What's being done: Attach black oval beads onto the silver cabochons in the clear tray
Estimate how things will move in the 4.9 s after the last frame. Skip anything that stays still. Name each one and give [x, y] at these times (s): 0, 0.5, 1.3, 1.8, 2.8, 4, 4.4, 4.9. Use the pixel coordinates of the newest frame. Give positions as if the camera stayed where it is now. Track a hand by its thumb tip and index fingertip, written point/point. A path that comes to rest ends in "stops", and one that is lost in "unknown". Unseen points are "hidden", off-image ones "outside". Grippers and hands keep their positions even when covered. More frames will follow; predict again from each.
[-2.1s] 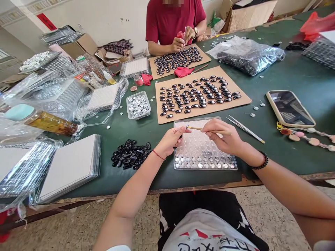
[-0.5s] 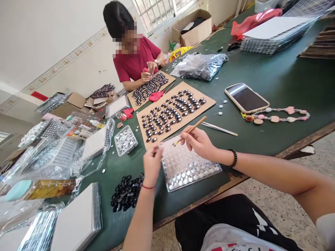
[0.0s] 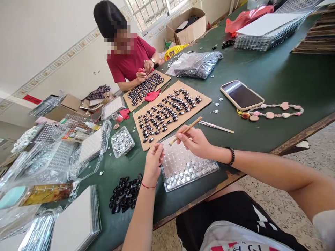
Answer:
wooden picker stick: [186, 130] [183, 148] [178, 154] [196, 114] [196, 122] [188, 145] [184, 147] [187, 148]
black oval bead: [162, 151] [169, 154] [169, 153] [156, 139] hidden hidden hidden hidden
black oval bead: hidden hidden hidden hidden hidden [165, 159] [168, 150] [164, 156]
silver cabochon: hidden hidden hidden hidden hidden [175, 158] [170, 147] [170, 153]
left hand: [162, 146]/[163, 147] [176, 155]/[174, 149] [170, 153]/[172, 150] [157, 139]/[157, 138] [172, 89]/[169, 89] [166, 152]/[167, 155] [169, 153]/[171, 147] [169, 151]/[172, 153]
right hand: [178, 136]/[178, 139] [175, 154]/[174, 154] [172, 156]/[172, 158] [190, 115]/[190, 122] [192, 123]/[194, 127] [182, 154]/[182, 155] [180, 152]/[177, 152] [180, 153]/[179, 151]

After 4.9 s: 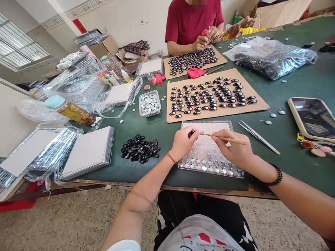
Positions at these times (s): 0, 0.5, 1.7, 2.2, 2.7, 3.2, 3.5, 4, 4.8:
wooden picker stick: [225, 139] [229, 128] [228, 138] [225, 140] [235, 119] [236, 119] [239, 117] [217, 142] [226, 145]
black oval bead: [192, 134] [195, 131] [202, 135] [202, 132] [197, 111] hidden hidden hidden hidden
left hand: [201, 132]/[200, 136] [203, 130]/[202, 128] [209, 138]/[208, 133] [205, 132]/[208, 132] [198, 110]/[199, 109] [201, 78]/[200, 78] [200, 72]/[199, 73] [193, 131]/[195, 130] [202, 141]/[200, 146]
right hand: [214, 139]/[213, 138] [223, 128]/[221, 131] [220, 136]/[216, 137] [215, 141]/[213, 141] [234, 116]/[230, 121] [235, 114]/[231, 120] [237, 113]/[233, 119] [213, 148]/[215, 152] [215, 147]/[212, 146]

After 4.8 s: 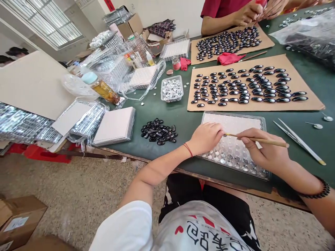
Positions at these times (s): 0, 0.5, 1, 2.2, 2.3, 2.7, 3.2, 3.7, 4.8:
wooden picker stick: [256, 139] [301, 126] [308, 121] [283, 120] [284, 120] [284, 122] [288, 126] [279, 128] [260, 140]
black oval bead: hidden hidden hidden [206, 120] [208, 122] [219, 126] [219, 135] [219, 131] [221, 131]
silver cabochon: hidden [242, 119] [248, 116] [243, 118] [242, 118] [239, 119] [238, 122] [234, 124] [228, 131]
left hand: [226, 132]/[222, 136] [221, 117]/[220, 114] [182, 122]/[177, 115] [211, 114]/[217, 113] [215, 116]/[221, 113] [225, 122]/[226, 122] [230, 122]/[223, 137] [233, 135]/[226, 136] [229, 138]/[230, 132]
right hand: [242, 139]/[237, 138] [284, 123]/[275, 124] [292, 120]/[282, 119] [275, 117]/[264, 119] [274, 119]/[263, 121] [271, 120]/[261, 122] [272, 124]/[261, 125] [263, 128]/[255, 127] [248, 139]/[239, 137]

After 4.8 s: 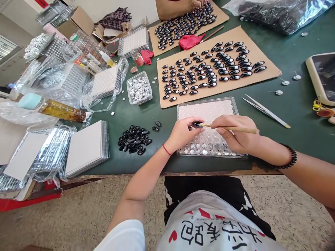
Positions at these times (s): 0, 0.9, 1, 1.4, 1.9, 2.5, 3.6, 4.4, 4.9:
wooden picker stick: [229, 128] [228, 128] [229, 129] [227, 128] [228, 129] [220, 130] [217, 111] [219, 115] [220, 114]
black oval bead: [196, 125] [196, 125] [196, 125] [197, 125] [197, 125] [196, 126] [204, 121] stops
left hand: [204, 130]/[205, 123] [205, 130]/[205, 122] [205, 130]/[205, 122] [205, 129]/[205, 122] [205, 129]/[205, 123] [207, 128]/[207, 125] [202, 122]/[204, 120] [202, 128]/[202, 123] [199, 125]/[199, 123]
right hand: [218, 130]/[211, 130] [217, 129]/[212, 129] [217, 129]/[212, 129] [217, 129]/[211, 129] [217, 129]/[211, 129] [217, 129]/[213, 131] [207, 121]/[207, 130] [205, 124]/[206, 127] [206, 123]/[208, 124]

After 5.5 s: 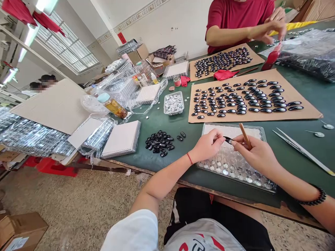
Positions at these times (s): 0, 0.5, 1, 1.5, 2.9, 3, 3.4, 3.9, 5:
wooden picker stick: [246, 137] [236, 139] [239, 139] [243, 138] [276, 136] [270, 148] [307, 178] [315, 145] [240, 135]
black oval bead: hidden hidden hidden hidden [199, 126] [200, 125] [201, 124] hidden [211, 131]
silver cabochon: hidden hidden hidden hidden hidden hidden [267, 175] [270, 146] [223, 132]
left hand: [224, 138]/[222, 141] [233, 146]/[230, 143] [227, 140]/[228, 139] [222, 100]/[222, 100] [201, 125]/[198, 115] [203, 124]/[201, 114] [205, 124]/[202, 116] [214, 125]/[215, 122] [221, 130]/[218, 136]
right hand: [232, 143]/[233, 144] [230, 145]/[229, 148] [232, 142]/[234, 152] [239, 140]/[240, 151] [275, 129]/[255, 140] [268, 142]/[252, 152] [288, 168]/[280, 175] [289, 138]/[282, 145] [230, 132]/[226, 135]

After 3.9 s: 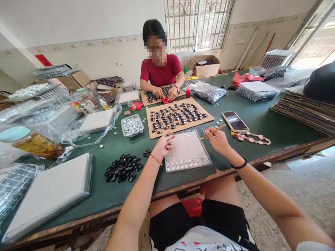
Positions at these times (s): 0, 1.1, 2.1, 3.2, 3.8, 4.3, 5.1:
wooden picker stick: [214, 132] [187, 137] [194, 130] [195, 130] [192, 137] [191, 137] [193, 126]
silver cabochon: [201, 139] [177, 138] [177, 135] [179, 134] [178, 139] [178, 140] hidden
left hand: [171, 135]/[171, 134] [176, 138]/[175, 143] [179, 136]/[179, 136] [180, 139]/[177, 142] [182, 141]/[180, 139] [181, 141]/[180, 141] [175, 108]/[175, 108]
right hand: [205, 131]/[205, 136] [180, 137]/[180, 140] [186, 130]/[184, 133] [188, 130]/[186, 135] [184, 137]/[183, 140] [182, 136]/[182, 141] [190, 122]/[188, 129]

